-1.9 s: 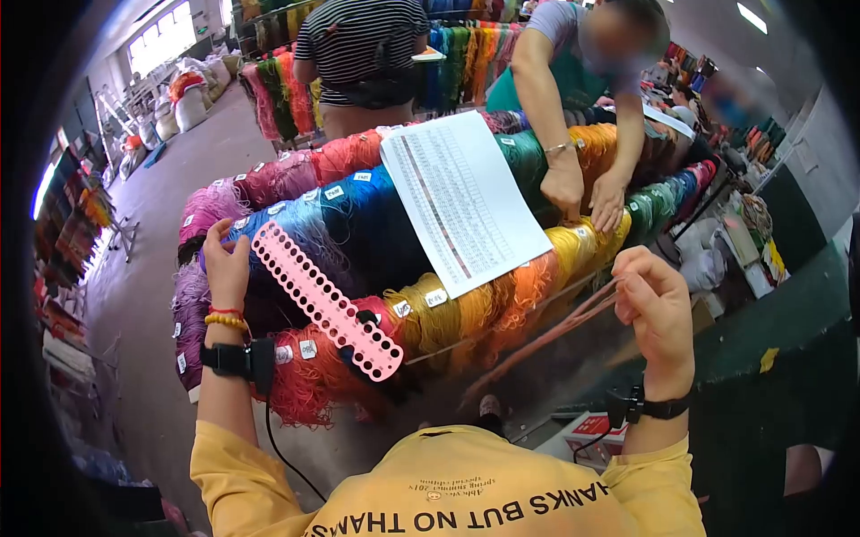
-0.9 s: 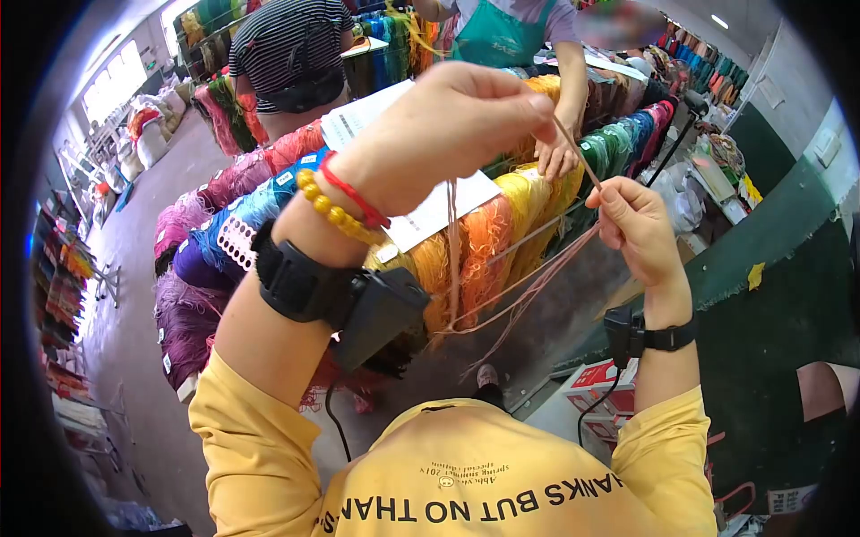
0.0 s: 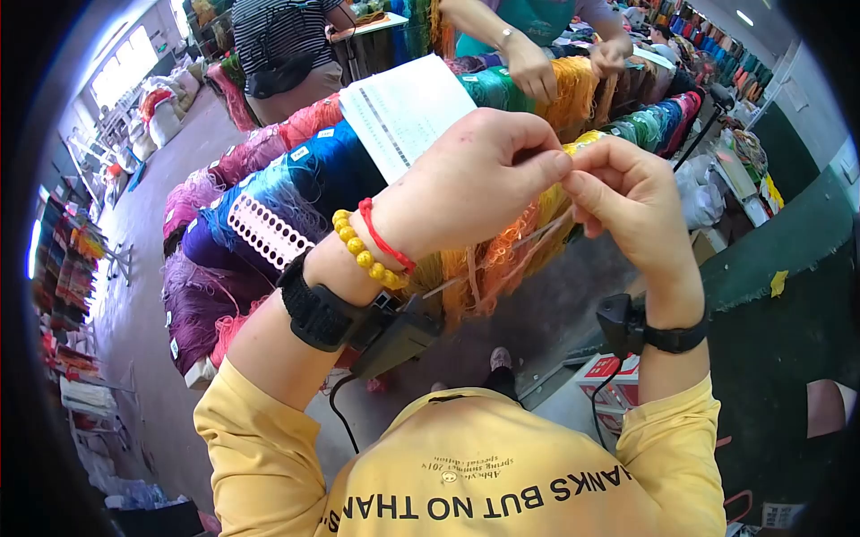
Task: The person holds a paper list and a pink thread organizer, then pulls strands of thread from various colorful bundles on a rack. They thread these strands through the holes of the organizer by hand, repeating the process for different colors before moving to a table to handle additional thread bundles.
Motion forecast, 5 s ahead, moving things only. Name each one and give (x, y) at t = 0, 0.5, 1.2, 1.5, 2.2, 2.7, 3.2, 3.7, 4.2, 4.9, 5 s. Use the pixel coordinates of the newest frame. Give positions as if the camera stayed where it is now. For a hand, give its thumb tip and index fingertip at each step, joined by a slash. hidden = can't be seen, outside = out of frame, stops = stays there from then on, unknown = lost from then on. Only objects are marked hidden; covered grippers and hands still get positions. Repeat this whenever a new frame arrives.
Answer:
dusty pink thread strands: (548, 235) (717, 208) (755, 276) (760, 217) (672, 249) (664, 212) (658, 218) (671, 221) (665, 215) (649, 204) (643, 203)
left hand: (571, 161)/(555, 172) (553, 269)/(550, 287) (374, 285)/(383, 279) (417, 332)/(427, 323) (459, 316)/(468, 307) (544, 304)/(558, 281) (539, 312)/(548, 305) (537, 305)/(545, 305) (534, 309)/(543, 301) (525, 299)/(526, 300) (522, 298)/(524, 299)

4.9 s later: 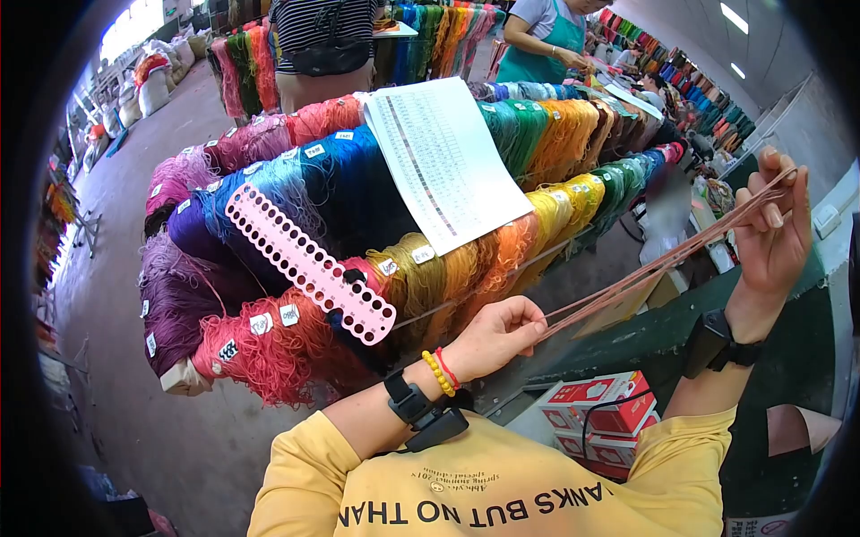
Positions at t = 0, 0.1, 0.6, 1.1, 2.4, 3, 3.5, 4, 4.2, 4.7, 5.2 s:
dusty pink thread strands: (672, 260) (667, 260) (663, 261) (654, 263) (660, 266) (657, 283) (696, 256) (589, 291) (576, 305) (518, 298) (443, 313)
left hand: (544, 328)/(542, 328) (542, 327)/(541, 328) (535, 337)/(540, 337) (528, 327)/(530, 328) (454, 331)/(450, 330) (444, 337)/(441, 336) (509, 321)/(508, 313) (586, 288)/(580, 290) (585, 282)/(575, 291) (428, 274)/(427, 265) (244, 217)/(246, 222)
right hand: (803, 175)/(789, 175) (800, 174)/(786, 174) (793, 173)/(778, 172) (782, 179)/(767, 177) unknown

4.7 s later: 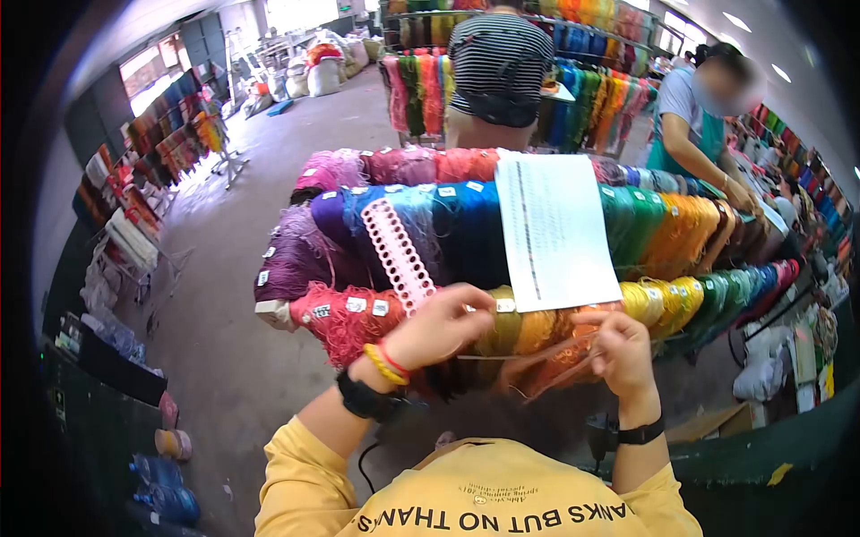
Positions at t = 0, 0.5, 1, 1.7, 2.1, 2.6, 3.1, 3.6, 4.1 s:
pink plastic thread organizer: (404, 268) (416, 279) (452, 324) (433, 293) (377, 232) (404, 275) (369, 283) (403, 288) (409, 294)
dusty pink thread strands: (551, 362) (497, 356) (518, 357) (547, 357) (511, 348) (399, 339) (393, 330) (397, 316) (424, 313)
left hand: (484, 314)/(489, 309) (375, 223)/(376, 227) (371, 266)/(374, 265) (329, 294)/(337, 296) (291, 303)/(293, 302) (333, 302)/(338, 300) (316, 307)/(317, 296) (339, 275)/(342, 272) (343, 276)/(342, 277)
right hand: (598, 332)/(598, 344) (470, 332)/(476, 333) (511, 349)/(516, 343) (584, 320)/(586, 325) (533, 314)/(535, 320) (382, 300)/(387, 297) (372, 286)/(376, 290) (390, 285)/(392, 287) (427, 293)/(428, 295)

